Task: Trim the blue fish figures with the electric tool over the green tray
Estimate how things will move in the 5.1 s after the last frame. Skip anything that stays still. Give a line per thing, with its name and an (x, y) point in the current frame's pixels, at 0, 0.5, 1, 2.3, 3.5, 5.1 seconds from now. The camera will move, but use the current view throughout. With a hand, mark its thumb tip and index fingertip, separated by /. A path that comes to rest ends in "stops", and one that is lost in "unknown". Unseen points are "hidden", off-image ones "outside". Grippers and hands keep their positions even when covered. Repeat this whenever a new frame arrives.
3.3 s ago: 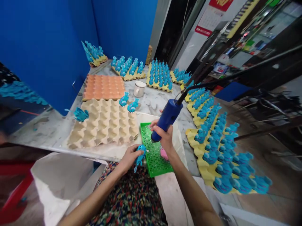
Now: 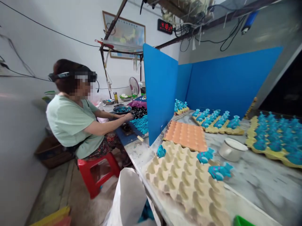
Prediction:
left hand: (206, 208)/(201, 198) outside outside outside outside unknown

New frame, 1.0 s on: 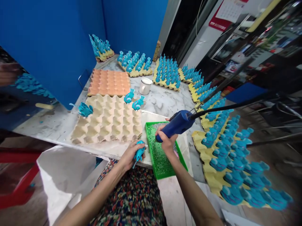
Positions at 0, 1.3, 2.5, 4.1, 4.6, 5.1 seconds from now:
blue electric screwdriver: (176, 126) hidden (182, 129) (193, 133) (181, 125) (181, 123)
blue toy figure: (138, 104) (138, 104) (138, 104) (138, 104) (138, 104) (145, 106)

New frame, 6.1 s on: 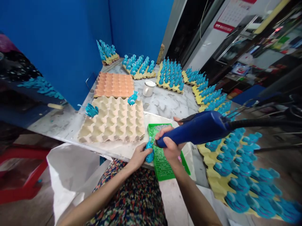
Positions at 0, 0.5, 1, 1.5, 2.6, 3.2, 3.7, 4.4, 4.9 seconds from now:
blue electric screwdriver: (194, 131) (178, 131) (192, 121) (182, 127) (193, 145) (188, 128) (184, 133) (186, 133) (179, 133)
blue toy figure: (149, 152) (147, 154) (143, 155) (143, 150) (148, 148) (148, 151) stops
left hand: (152, 149)/(152, 149) (151, 150)/(150, 151) (150, 150)/(148, 152) (152, 147)/(149, 148) (153, 142)/(151, 141) (155, 145)/(152, 147) (153, 141)/(151, 146) stops
right hand: (165, 137)/(163, 136) (154, 138)/(157, 134) (162, 133)/(162, 131) (165, 131)/(173, 122) (163, 149)/(162, 151) (165, 141)/(166, 133) (166, 137)/(173, 128) (166, 139)/(172, 132) (161, 137)/(168, 130)

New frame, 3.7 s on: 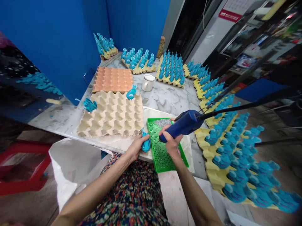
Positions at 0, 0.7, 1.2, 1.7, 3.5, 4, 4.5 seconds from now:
blue electric screwdriver: (182, 126) (184, 125) (177, 126) (196, 130) (177, 123) (186, 116) (178, 116)
blue toy figure: (131, 93) (131, 93) (131, 93) (131, 93) (131, 93) (136, 110) (144, 135)
left hand: (151, 135)/(150, 139) (151, 135)/(151, 138) (151, 136)/(151, 139) (152, 135)/(151, 138) (127, 122)/(127, 119) unknown
right hand: (164, 130)/(171, 121) (163, 131)/(170, 124) (159, 130)/(166, 123) (167, 134)/(167, 132) (159, 130)/(167, 115) (167, 124)/(171, 115) (162, 121)/(164, 120)

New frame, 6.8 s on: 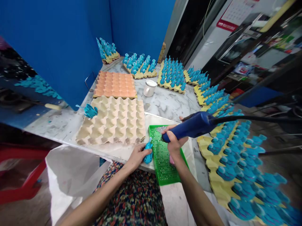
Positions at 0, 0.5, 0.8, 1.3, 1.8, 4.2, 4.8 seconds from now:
blue electric screwdriver: (185, 130) (192, 134) (180, 134) (185, 124) (180, 131) (184, 129) (179, 125)
blue toy figure: (148, 153) (149, 154) (148, 155) (144, 160) (143, 158) (144, 164) (146, 158)
left hand: (152, 150)/(151, 152) (152, 151)/(152, 152) (151, 151)/(149, 153) (150, 155)/(148, 157) (152, 153)/(150, 155) (153, 155)/(153, 153) (152, 150)/(149, 153)

